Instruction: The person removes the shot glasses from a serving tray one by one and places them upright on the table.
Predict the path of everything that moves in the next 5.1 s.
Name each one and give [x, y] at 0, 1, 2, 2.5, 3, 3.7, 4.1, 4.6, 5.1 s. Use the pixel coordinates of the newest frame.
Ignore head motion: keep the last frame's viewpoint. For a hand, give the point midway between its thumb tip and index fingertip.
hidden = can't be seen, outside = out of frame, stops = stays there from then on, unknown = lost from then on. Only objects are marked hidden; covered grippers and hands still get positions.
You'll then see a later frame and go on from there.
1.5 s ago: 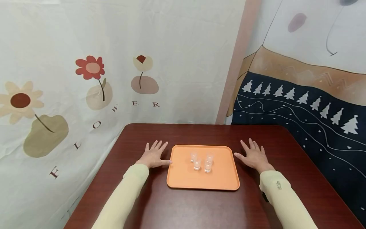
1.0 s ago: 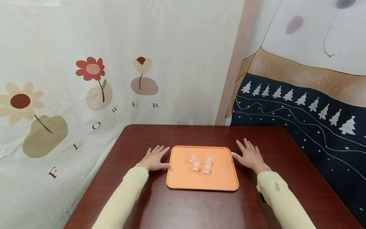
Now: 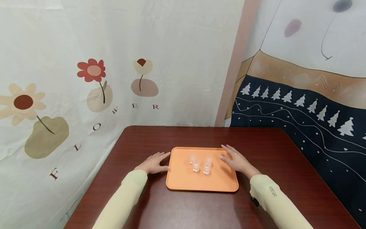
clear shot glass: [208, 162] [208, 162] [211, 158] [217, 152] [233, 146] [242, 149] stops
right hand: [216, 151] [208, 157] [204, 159] [213, 151] [229, 145] [239, 149] [238, 149] [239, 146] [241, 140]

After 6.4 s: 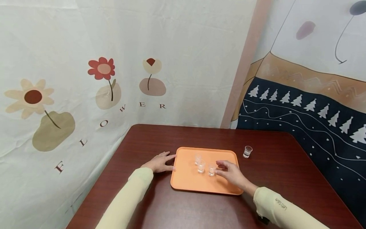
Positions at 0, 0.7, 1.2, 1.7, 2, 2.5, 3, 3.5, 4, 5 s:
clear shot glass: [212, 170] [212, 170] [213, 169] [219, 159] [231, 153] [250, 156] [251, 158] stops
right hand: [211, 167] [207, 169] [207, 167] [214, 158] [226, 152] [247, 154] [249, 156] [246, 158] [247, 158] [250, 147]

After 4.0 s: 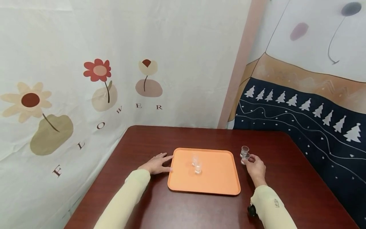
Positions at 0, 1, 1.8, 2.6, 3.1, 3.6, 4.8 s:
clear shot glass: [198, 169] [198, 169] [198, 169] [198, 169] [198, 168] [201, 167] [238, 157]
right hand: [243, 158] [246, 147] [211, 156] [196, 165] [193, 167] [195, 165] [234, 156]

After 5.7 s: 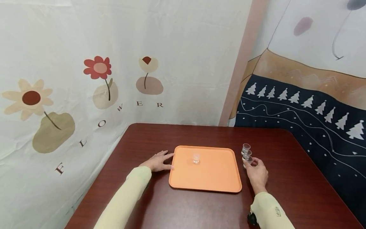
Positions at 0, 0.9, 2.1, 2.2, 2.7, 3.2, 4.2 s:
clear shot glass: [196, 158] [196, 158] [195, 158] [195, 158] [200, 158] [211, 156] [243, 156]
right hand: [245, 161] [225, 143] [190, 156] [190, 156] [194, 155] [206, 154] [239, 154]

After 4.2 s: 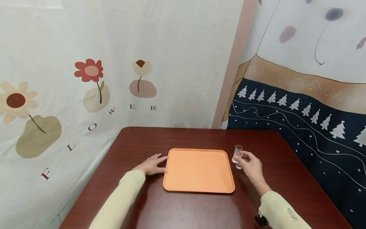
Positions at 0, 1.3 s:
clear shot glass: [237, 157] [243, 170]
right hand: [232, 155] [240, 167]

